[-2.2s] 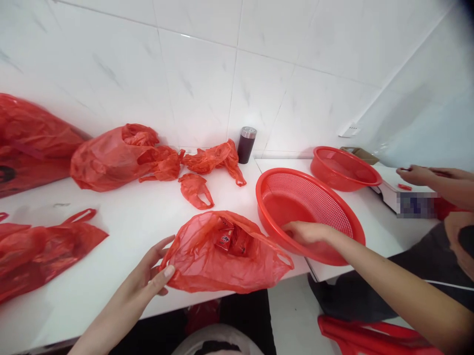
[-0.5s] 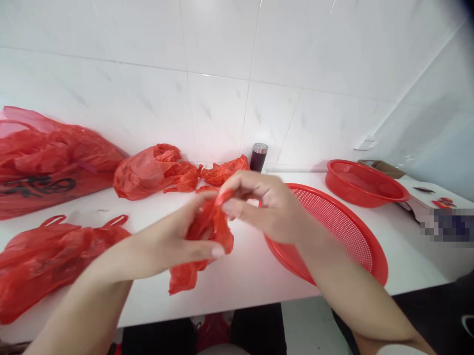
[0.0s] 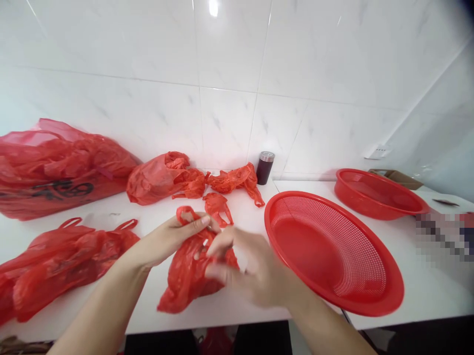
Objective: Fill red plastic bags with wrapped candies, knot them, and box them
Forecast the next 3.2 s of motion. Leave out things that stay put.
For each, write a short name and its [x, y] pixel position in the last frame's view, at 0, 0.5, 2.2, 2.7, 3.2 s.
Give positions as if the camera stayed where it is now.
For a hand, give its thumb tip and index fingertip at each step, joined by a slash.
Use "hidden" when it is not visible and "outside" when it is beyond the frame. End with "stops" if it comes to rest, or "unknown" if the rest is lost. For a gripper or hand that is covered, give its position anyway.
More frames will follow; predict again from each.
red plastic bag of candies: [191, 268] [218, 264] [205, 267] [169, 267] [111, 268]
red plastic colander: [332, 250] [332, 250] [332, 250] [332, 250] [328, 221]
left hand: [213, 219]/[217, 239] [208, 240]/[214, 232] [184, 252]/[183, 254] unknown
right hand: [213, 263]/[214, 257] [217, 230]/[205, 227] [230, 237]/[230, 237] [242, 272]/[244, 279] [309, 275]/[305, 262]

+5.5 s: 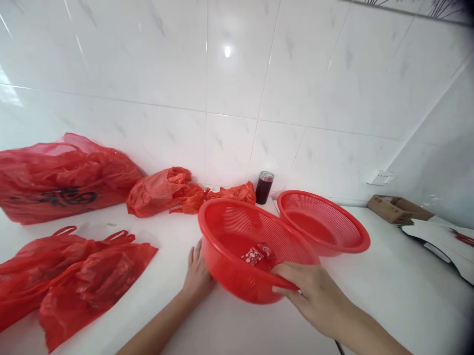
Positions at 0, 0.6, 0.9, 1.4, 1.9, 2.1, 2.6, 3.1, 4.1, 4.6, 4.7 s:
red plastic bag: hidden [222, 257] [204, 267] [197, 266] [202, 281] [210, 273] [214, 267] [230, 223] [217, 324] [216, 299] [216, 302]
red plastic colander: [256, 249] [297, 233] stops
handful of wrapped candies: [253, 256] [253, 256] [253, 256] [253, 256] [253, 256] [253, 256] [253, 256] [253, 256] [253, 256] [281, 263] [282, 264]
left hand: [218, 262]/[221, 246] [210, 259]/[218, 266] [179, 254]/[179, 261] [164, 249]/[167, 246] [159, 254]/[161, 231] [162, 256]/[165, 235] [188, 251]/[191, 256] [168, 260]/[165, 273] [167, 317]/[177, 314] [178, 299]/[189, 271] [176, 299]/[187, 271]
right hand: [281, 281]/[274, 289] [272, 254]/[268, 241] [236, 272]/[227, 265] [250, 291]/[238, 282] [247, 275]/[232, 267] [258, 265]/[247, 259] [244, 276]/[228, 265] [287, 254]/[275, 248] [294, 255]/[300, 243] [288, 277]/[285, 246] [288, 279]/[286, 248]

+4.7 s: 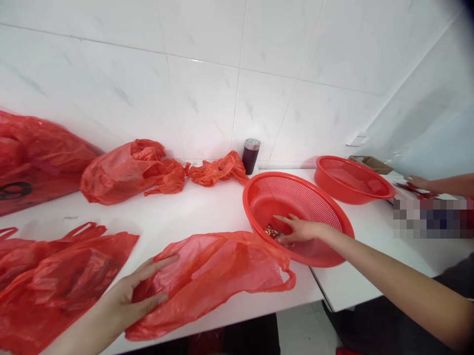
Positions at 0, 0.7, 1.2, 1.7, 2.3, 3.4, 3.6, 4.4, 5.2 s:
red plastic bag: [211, 276] [208, 287] [203, 276] [200, 267] [200, 265] [163, 275] [132, 273] [162, 318] [94, 336]
handful of wrapped candies: [275, 233] [284, 212] [204, 270] [204, 261] [204, 261] [196, 253] hidden hidden hidden
handful of wrapped candies: [310, 216] [310, 216] [310, 216] [287, 238] [283, 237] hidden hidden hidden hidden
left hand: [166, 287]/[175, 255] [172, 306]/[178, 251] [187, 288]/[183, 234] [161, 287]/[159, 246] [151, 289]/[151, 258] [78, 277]/[81, 261] [24, 264]/[16, 242] [107, 301]/[146, 207] [118, 292]/[140, 291]
right hand: [279, 242]/[274, 215] [283, 225]/[278, 219] [214, 271]/[198, 243] [293, 255]/[281, 236] [286, 245]/[283, 244] [219, 286]/[210, 262] [239, 224]/[223, 229] [221, 181]/[222, 168] [145, 348]/[144, 324]

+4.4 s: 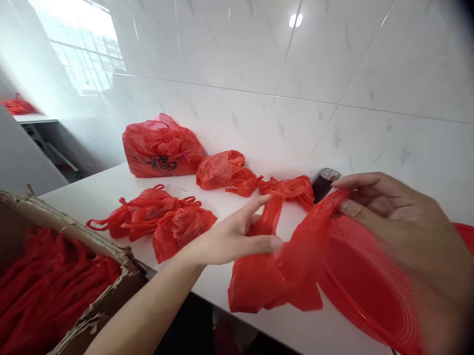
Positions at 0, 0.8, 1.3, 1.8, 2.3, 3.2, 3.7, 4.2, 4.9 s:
red plastic bag: [281, 268] [239, 257] [255, 260] [245, 256] [232, 255] [243, 252] [241, 239] [249, 247] [244, 251]
left hand: [270, 237]/[276, 196] [258, 238]/[267, 245] [241, 232]/[258, 223] [231, 233]/[237, 241] [217, 237]/[219, 225] [236, 238]/[239, 236] [244, 224]/[239, 227] [249, 231]/[247, 229] [249, 246]/[245, 233]
right hand: [340, 195]/[337, 186] [270, 279]/[269, 265] [259, 222]/[250, 215] [282, 229]/[279, 241] [266, 240]/[271, 237] [270, 249]/[270, 252] [269, 242]/[266, 241] [264, 227]/[265, 225] [263, 232]/[264, 228]

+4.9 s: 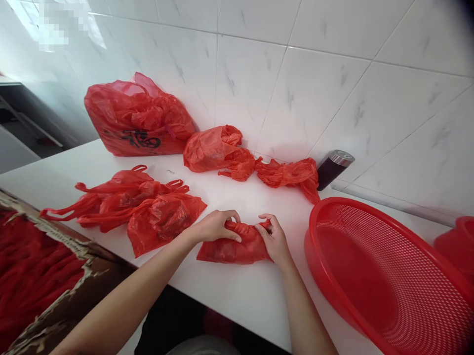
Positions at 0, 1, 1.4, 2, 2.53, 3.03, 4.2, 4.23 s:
red plastic bag: [236, 245] [234, 248] [232, 238] [232, 250] [237, 251] outside outside outside
left hand: [240, 240]/[237, 225] [223, 247]/[232, 226] [218, 226]/[226, 220] [209, 233]/[215, 242] [246, 234]/[245, 223] outside/[34, 187] outside outside
right hand: [259, 224]/[260, 218] [260, 228]/[256, 221] [263, 227]/[255, 221] [264, 234]/[261, 227] [265, 232]/[267, 226] [253, 231]/[260, 220] [117, 273]/[107, 274] [117, 273]/[107, 274]

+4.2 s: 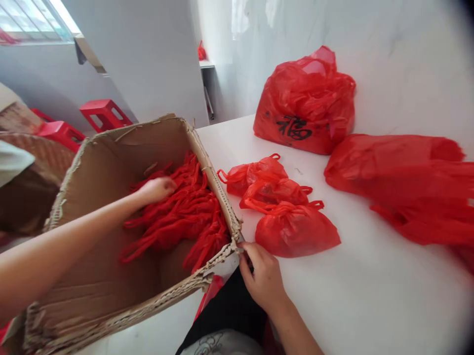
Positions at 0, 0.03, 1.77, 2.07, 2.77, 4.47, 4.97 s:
red plastic bag of candies: [295, 231] [295, 231] hidden [167, 262] [172, 252] hidden hidden
knotted red plastic bag: [276, 194] [276, 194] [276, 194] [276, 194] [276, 194] [164, 254] [164, 270]
right hand: [244, 255]/[237, 248] [244, 255]/[237, 248] [244, 257]/[237, 256] [242, 260]/[236, 245] [237, 261]/[226, 240] stops

